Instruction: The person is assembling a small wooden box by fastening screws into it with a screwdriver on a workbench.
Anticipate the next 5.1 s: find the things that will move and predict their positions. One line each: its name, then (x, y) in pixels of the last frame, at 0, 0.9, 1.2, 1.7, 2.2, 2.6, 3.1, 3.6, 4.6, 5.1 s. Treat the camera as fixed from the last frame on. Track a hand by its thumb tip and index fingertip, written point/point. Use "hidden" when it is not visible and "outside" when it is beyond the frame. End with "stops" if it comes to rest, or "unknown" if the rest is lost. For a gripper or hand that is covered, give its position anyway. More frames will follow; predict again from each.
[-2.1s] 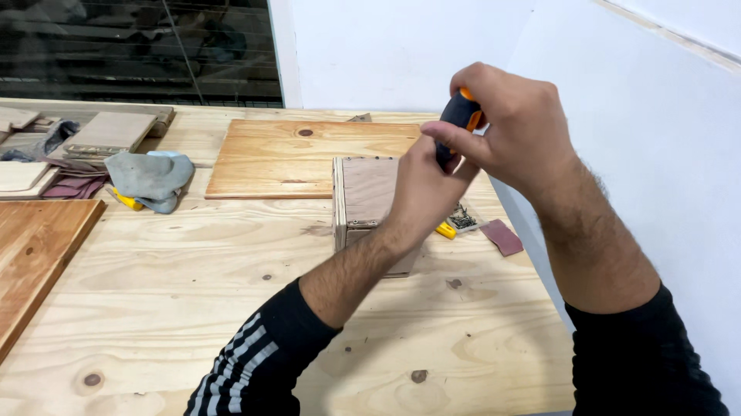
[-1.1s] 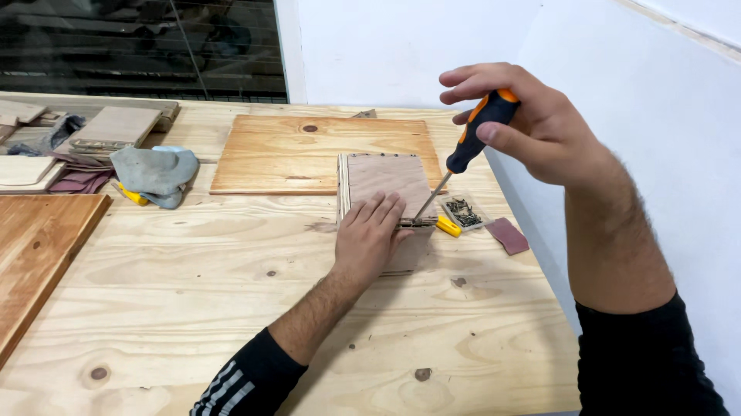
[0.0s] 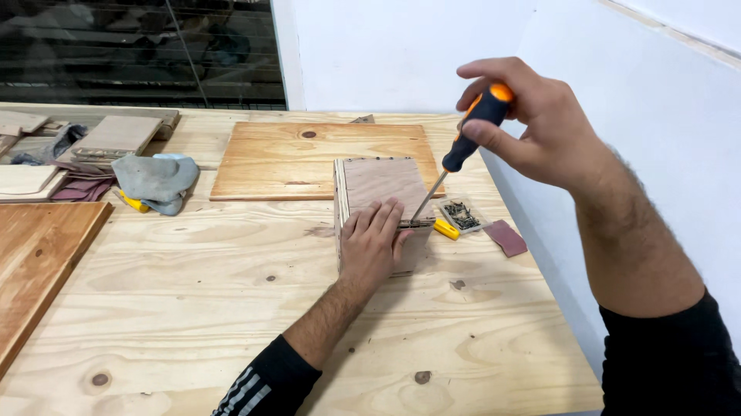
black and orange screwdriver: (460, 151) (449, 148) (443, 151) (456, 154) (467, 157) (554, 136) (463, 258) (440, 269) stops
right hand: (468, 124)/(463, 74) (468, 114)/(465, 83) (451, 129)/(460, 95) (471, 127)/(477, 98) (475, 126)/(492, 106) (593, 82)/(627, 61) (432, 226)/(438, 206) (436, 216)/(436, 208) (458, 207)/(456, 204) (467, 208)/(464, 200)

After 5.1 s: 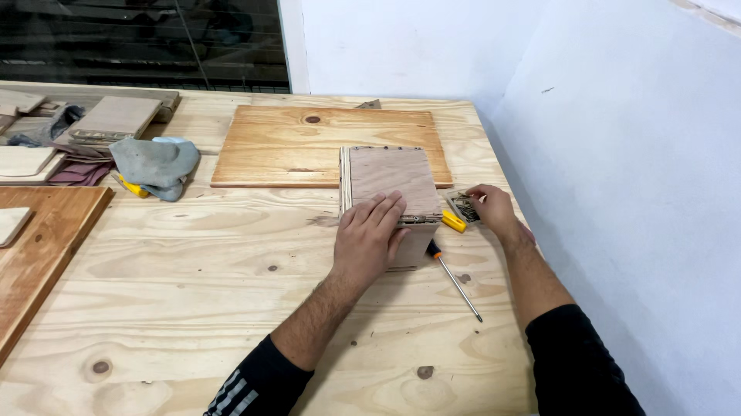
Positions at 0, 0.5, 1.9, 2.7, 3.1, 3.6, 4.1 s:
small dark screw: (467, 195) (450, 201) (432, 212) (432, 217) (431, 216) hidden hidden
left hand: (409, 228)/(404, 203) (425, 239)/(422, 215) (424, 229)/(420, 207) (423, 227)/(419, 206) (398, 226)/(393, 190) (359, 245)/(360, 177) (313, 179)/(304, 163)
right hand: (473, 200)/(470, 191) (453, 203)/(461, 190) (435, 213)/(435, 199) (438, 223)/(432, 217) (436, 222)/(433, 214) (439, 202)/(436, 196) (437, 204)/(429, 201)

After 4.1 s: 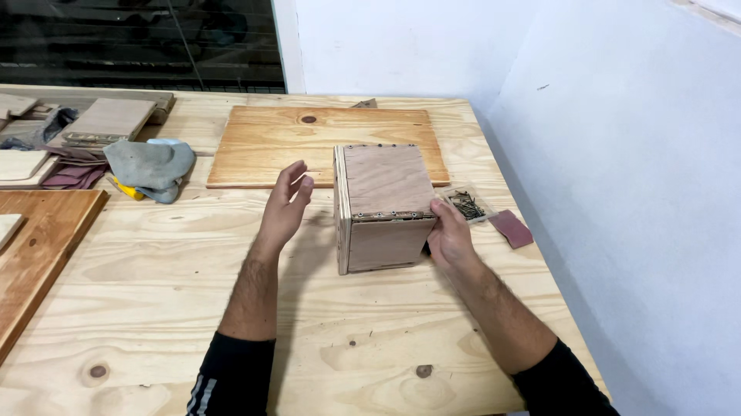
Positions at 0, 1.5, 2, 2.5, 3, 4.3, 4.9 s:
small plywood box: (383, 207) (348, 232) (350, 239) (365, 231) (369, 225) (365, 220) (360, 222)
left hand: (310, 179)/(301, 163) (285, 190)/(291, 196) (308, 279)/(290, 256) (368, 285)/(368, 279) (346, 254)/(329, 232) (347, 243)/(332, 225) (335, 245)/(325, 227)
right hand: (436, 203)/(427, 200) (403, 270)/(403, 266) (397, 237)/(395, 233) (433, 175)/(424, 178) (422, 194)/(414, 172) (422, 212)/(416, 208) (403, 226)/(407, 222)

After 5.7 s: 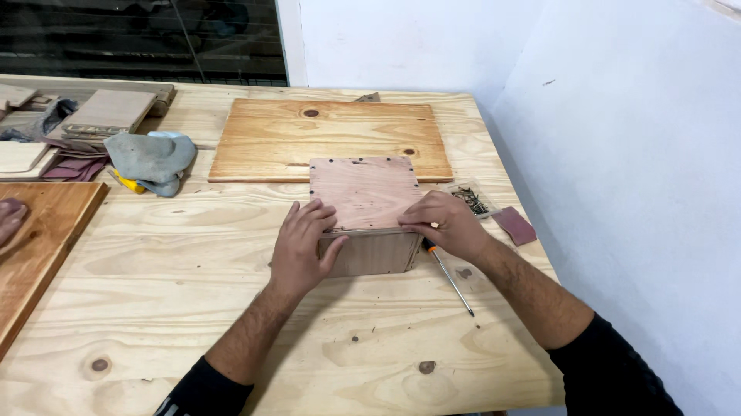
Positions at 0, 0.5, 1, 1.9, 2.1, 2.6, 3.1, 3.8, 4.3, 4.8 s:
black and orange screwdriver: (440, 262) (440, 262) (465, 201) (468, 125) (468, 126) (449, 132) (449, 144) (450, 145) (440, 142) (451, 150)
left hand: (347, 238)/(335, 219) (398, 237)/(395, 219) (399, 248)/(397, 217) (401, 237)/(401, 218) stops
right hand: (403, 226)/(400, 221) (442, 196)/(438, 186) (447, 196)/(459, 146) (469, 83)/(494, 43) (466, 85)/(491, 43) (437, 98)/(446, 48) (425, 109)/(438, 61) (447, 106)/(446, 56) (447, 95)/(436, 44) (459, 95)/(441, 64)

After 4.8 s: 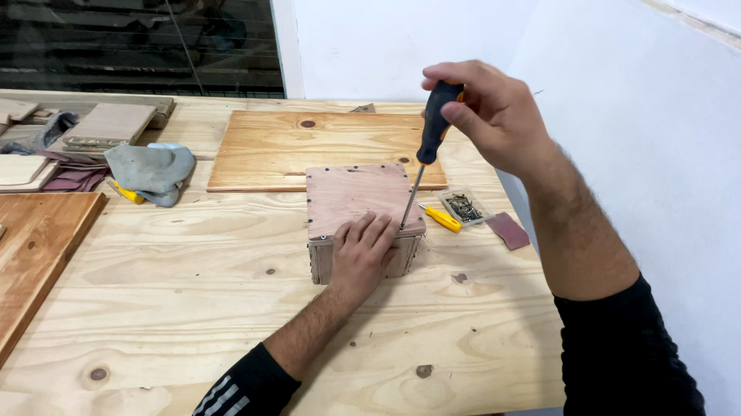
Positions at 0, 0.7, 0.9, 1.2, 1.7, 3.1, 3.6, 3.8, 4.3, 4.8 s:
black and orange screwdriver: (428, 148) (430, 145) (424, 144) (423, 143) (428, 144) (422, 151) (433, 153) (433, 154) (413, 141) (478, 132)
right hand: (446, 104)/(428, 74) (417, 114)/(430, 78) (447, 96)/(420, 67) (437, 110)/(420, 66) (435, 97)/(424, 73) (430, 115)/(410, 74) (425, 108)/(434, 100) (449, 81)/(455, 113) (408, 60)/(404, 85) (488, 53)/(489, 51)

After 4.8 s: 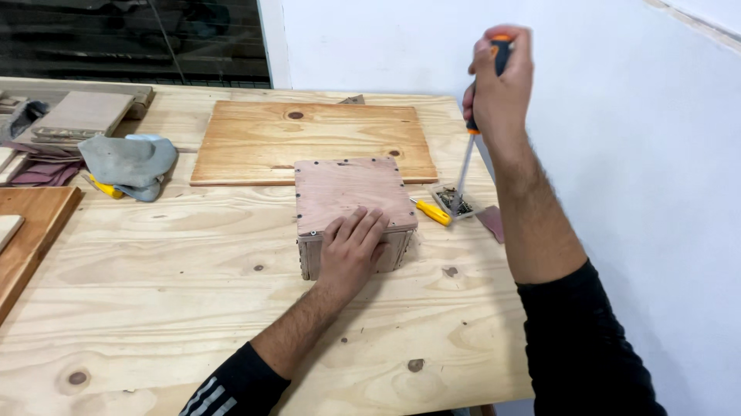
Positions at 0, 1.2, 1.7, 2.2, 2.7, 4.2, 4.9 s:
black and orange screwdriver: (474, 125) (481, 210) (411, 252) (436, 236) (440, 150) (389, 126) (371, 133)
small dark screw: hidden (456, 181) (362, 211) (363, 213) (363, 218) stops
left hand: (387, 239)/(386, 218) (388, 242)/(386, 220) (365, 212)/(365, 200) (360, 218)/(361, 206) (365, 223)/(361, 222) stops
right hand: (485, 44)/(486, 41) (463, 182)/(468, 193) (365, 223)/(364, 219) (399, 193)/(394, 188) (472, 64)/(463, 83) (404, 27)/(394, 53) (353, 94)/(349, 55)

